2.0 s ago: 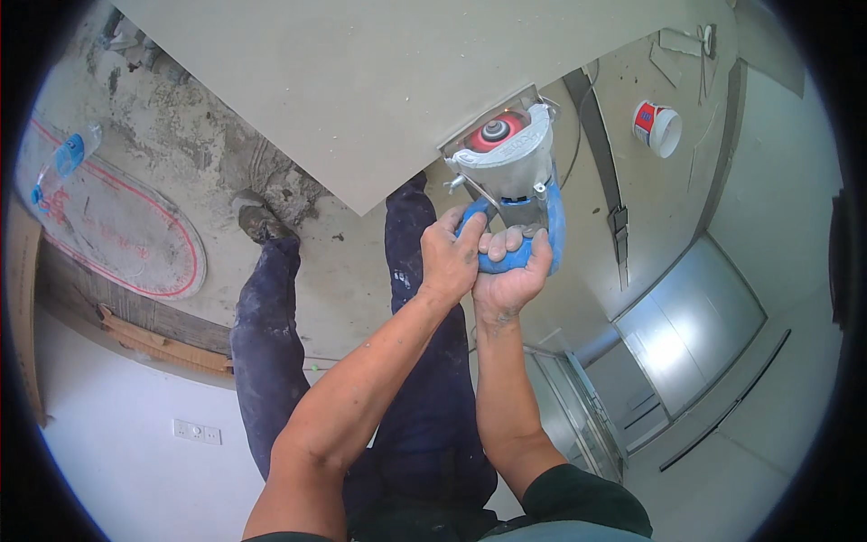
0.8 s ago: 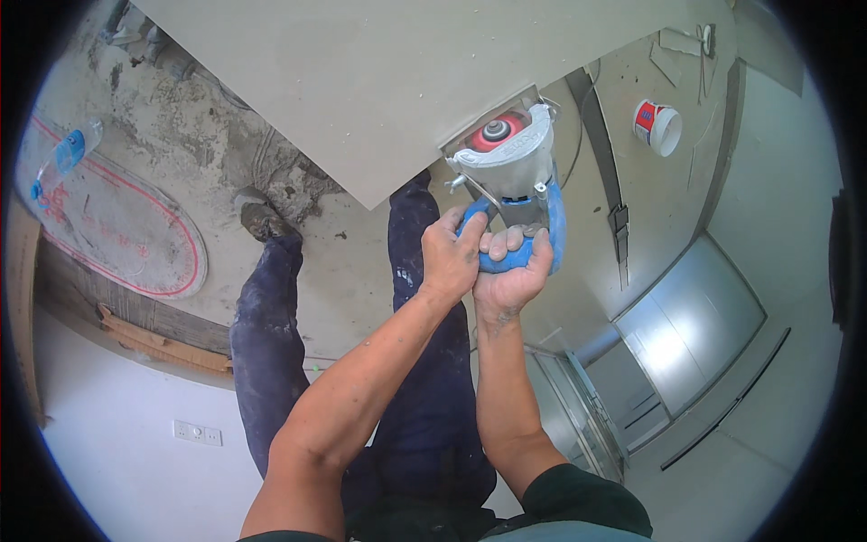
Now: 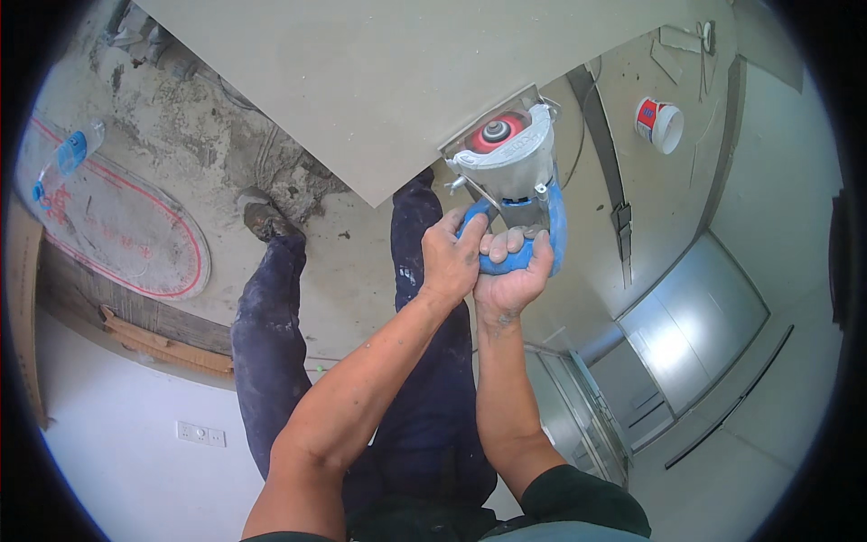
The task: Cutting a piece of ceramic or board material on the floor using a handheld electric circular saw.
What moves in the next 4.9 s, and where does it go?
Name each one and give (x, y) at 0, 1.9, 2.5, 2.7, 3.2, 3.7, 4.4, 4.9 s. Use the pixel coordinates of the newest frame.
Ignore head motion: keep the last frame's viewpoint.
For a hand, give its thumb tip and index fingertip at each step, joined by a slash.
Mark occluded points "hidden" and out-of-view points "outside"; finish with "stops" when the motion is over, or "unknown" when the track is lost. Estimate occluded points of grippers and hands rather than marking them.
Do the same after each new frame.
left hand: (480, 218)/(477, 213) (318, 72)/(317, 76) (321, 72)/(319, 79) (322, 71)/(320, 75) (324, 69)/(323, 79) (327, 67)/(322, 85) (335, 63)/(332, 72) (342, 62)/(334, 68)

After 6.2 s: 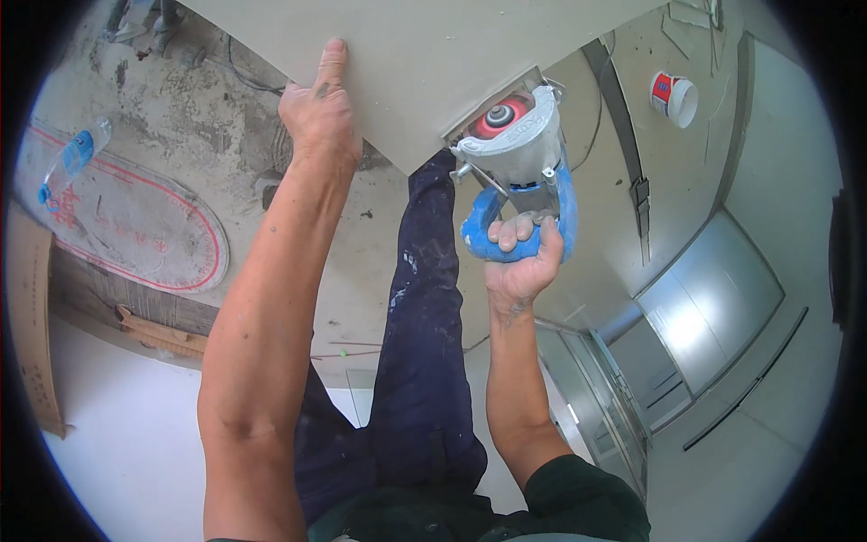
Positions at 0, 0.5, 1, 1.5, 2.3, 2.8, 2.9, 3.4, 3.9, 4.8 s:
blue-handled electric circular saw: (516, 164) (514, 166) (513, 167) (511, 171) (506, 173) (504, 176) (505, 176) (500, 180) (493, 184) (488, 189)
right hand: (553, 222)/(538, 221) (552, 222)/(533, 228) (551, 224)/(536, 230) (548, 227)/(531, 230) (540, 234)/(524, 237) (537, 235)/(523, 235) (537, 236)/(522, 236) (532, 239)/(519, 244) (527, 244)/(514, 247) (517, 251)/(507, 249)

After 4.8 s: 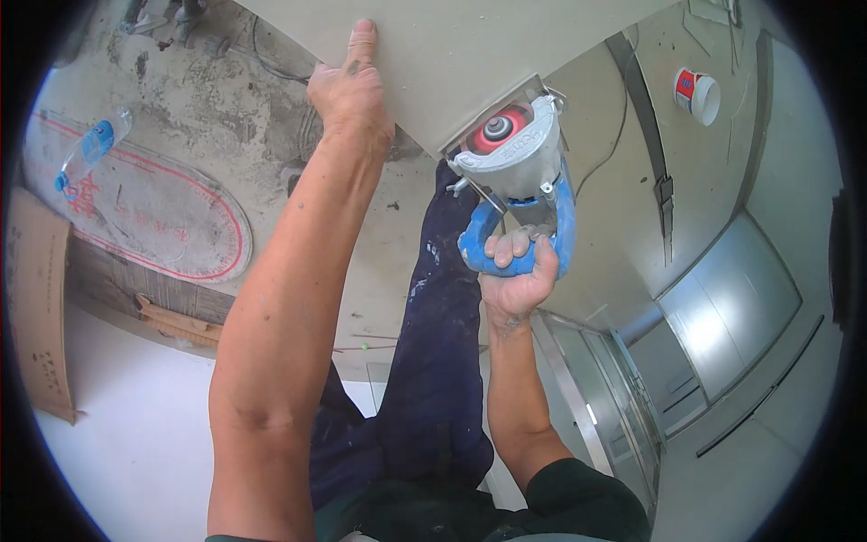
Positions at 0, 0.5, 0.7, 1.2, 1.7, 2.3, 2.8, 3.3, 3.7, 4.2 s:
blue-handled electric circular saw: (515, 176) (514, 177) (511, 178) (508, 181) (506, 185) (505, 185) (498, 186) (499, 189) stops

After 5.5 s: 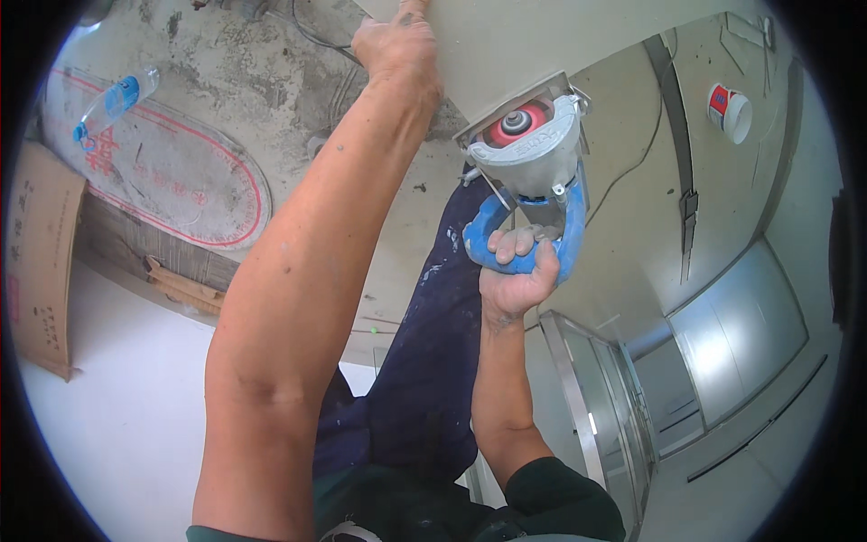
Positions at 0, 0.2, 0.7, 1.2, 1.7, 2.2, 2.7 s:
blue-handled electric circular saw: (528, 175) (527, 176) (533, 179) (623, 195) (627, 190) (613, 151) (590, 151)
left hand: outside/(402, 2) outside/(398, 17) outside/(392, 13) (361, 15)/(374, 29) outside/(235, 0) unknown

